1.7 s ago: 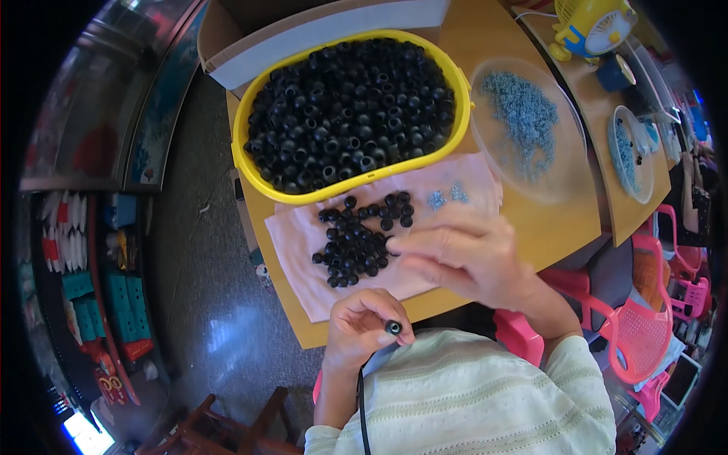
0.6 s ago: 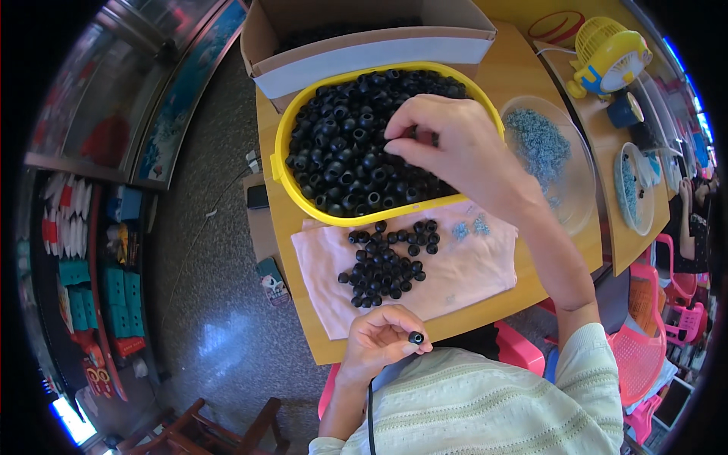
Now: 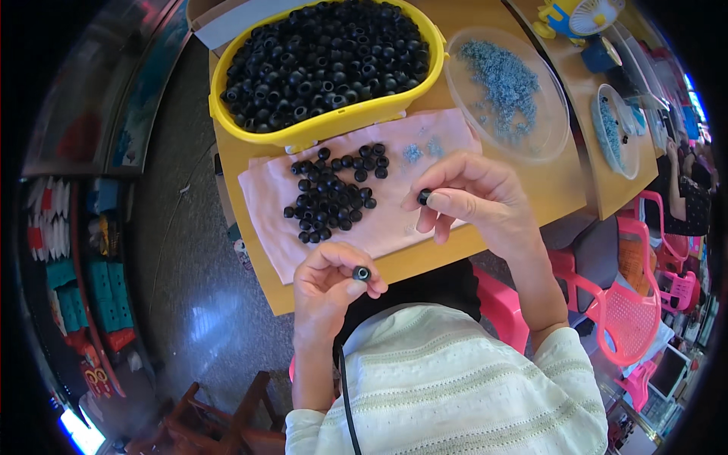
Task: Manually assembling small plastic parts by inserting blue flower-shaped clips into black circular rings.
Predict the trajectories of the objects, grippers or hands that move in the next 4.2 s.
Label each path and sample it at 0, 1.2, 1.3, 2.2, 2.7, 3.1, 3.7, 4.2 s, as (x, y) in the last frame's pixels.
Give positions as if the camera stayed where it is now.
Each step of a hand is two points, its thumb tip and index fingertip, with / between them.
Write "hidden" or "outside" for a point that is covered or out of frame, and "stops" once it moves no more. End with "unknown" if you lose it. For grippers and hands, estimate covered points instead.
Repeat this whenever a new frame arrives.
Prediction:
black plastic ring: (362, 274) (392, 268) (395, 267) (265, 24) hidden hidden hidden hidden
small black plastic plug: (424, 197) (397, 266) (399, 265) hidden hidden hidden hidden hidden
black plastic ring: hidden hidden hidden hidden hidden (399, 87) (469, 235) hidden
left hand: (362, 282)/(357, 266) (384, 283)/(372, 265) (391, 282)/(376, 263) (266, 38)/(251, 25) outside unknown
right hand: (437, 196)/(419, 193) (407, 276)/(396, 255) (408, 275)/(399, 254) (418, 106)/(415, 80) (400, 78)/(399, 72) (418, 100)/(418, 76) (467, 253)/(478, 222) (428, 307)/(429, 298)

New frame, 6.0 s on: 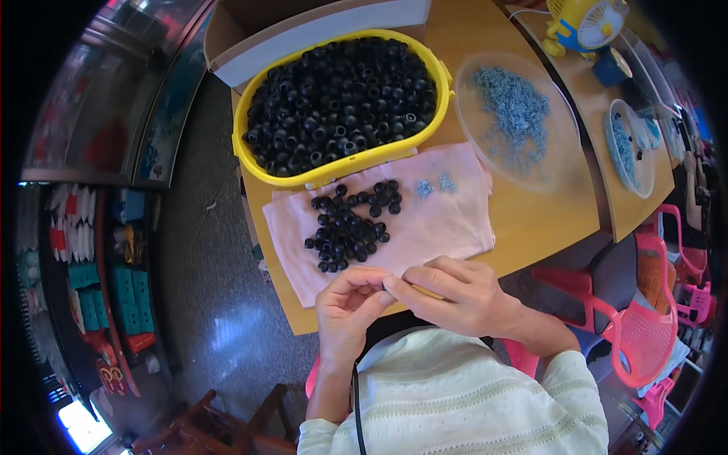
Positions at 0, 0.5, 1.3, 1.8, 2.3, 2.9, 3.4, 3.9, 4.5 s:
black plastic ring: hidden (371, 294) (385, 291) (390, 291) (388, 292) (408, 289) (416, 305) (413, 301) (412, 297)
small black plastic plug: hidden hidden hidden (408, 89) (429, 221) (430, 282) (424, 305) (421, 299) (414, 294)
left hand: (391, 295)/(384, 278) (374, 300)/(366, 287) (387, 305)/(381, 285) (392, 301)/(385, 286) (387, 298)/(381, 285) (407, 301)/(398, 282) (418, 319)/(408, 299) (416, 314)/(403, 301) (405, 306)/(399, 296)
right hand: (416, 300)/(398, 282) (405, 217)/(392, 198) (391, 64)/(385, 55) (422, 100)/(421, 87) (435, 229)/(425, 208) (439, 288)/(436, 272) (433, 308)/(429, 298) (431, 303)/(424, 294) (426, 308)/(424, 290)

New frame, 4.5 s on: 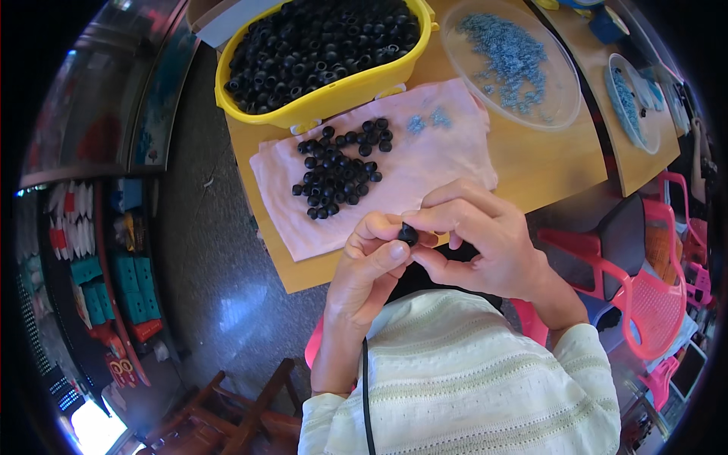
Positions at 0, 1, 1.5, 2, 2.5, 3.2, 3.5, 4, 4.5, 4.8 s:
handful of small black plastic parts: hidden hidden hidden hidden hidden outside outside outside outside (401, 10)
left hand: (400, 247)/(393, 237) outside (361, 9)/outside (353, 16)/outside (356, 25)/outside (363, 21)/outside (354, 16)/outside outside (363, 12)/outside (401, 46)/(400, 15)
right hand: (424, 249)/(420, 225) (421, 12)/outside (402, 20)/(395, 9) (387, 14)/(384, 15) (401, 16)/(392, 3) (370, 19)/outside outside outside outside outside/(391, 2)

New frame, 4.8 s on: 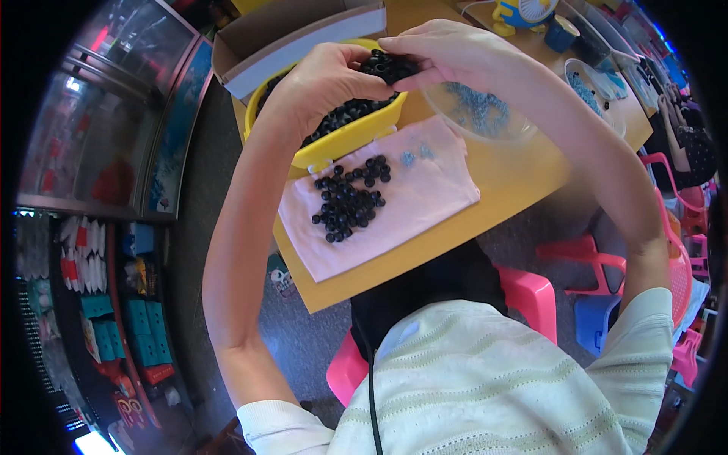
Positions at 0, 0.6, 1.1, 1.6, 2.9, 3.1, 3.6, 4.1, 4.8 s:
handful of small black plastic parts: (388, 67) (406, 192) (404, 191) (401, 191) stops
black plastic ring: hidden hidden hidden hidden (421, 211) (421, 211) (418, 213) (412, 234) (394, 241)
left hand: (391, 94)/(388, 70) (404, 208)/(402, 185) (395, 208)/(391, 175) (393, 209)/(391, 172) (382, 222)/(377, 203) (401, 221)/(396, 207) (414, 224)/(412, 209) (416, 246)/(400, 228) (400, 252)/(384, 234)
right hand: (383, 44)/(380, 60) (408, 169)/(402, 179) (399, 175)/(391, 180) (400, 181)/(391, 178) (444, 215)/(441, 204) (441, 212)/(435, 202) (436, 212)/(434, 201) (445, 205)/(447, 196) (416, 175)/(404, 166)

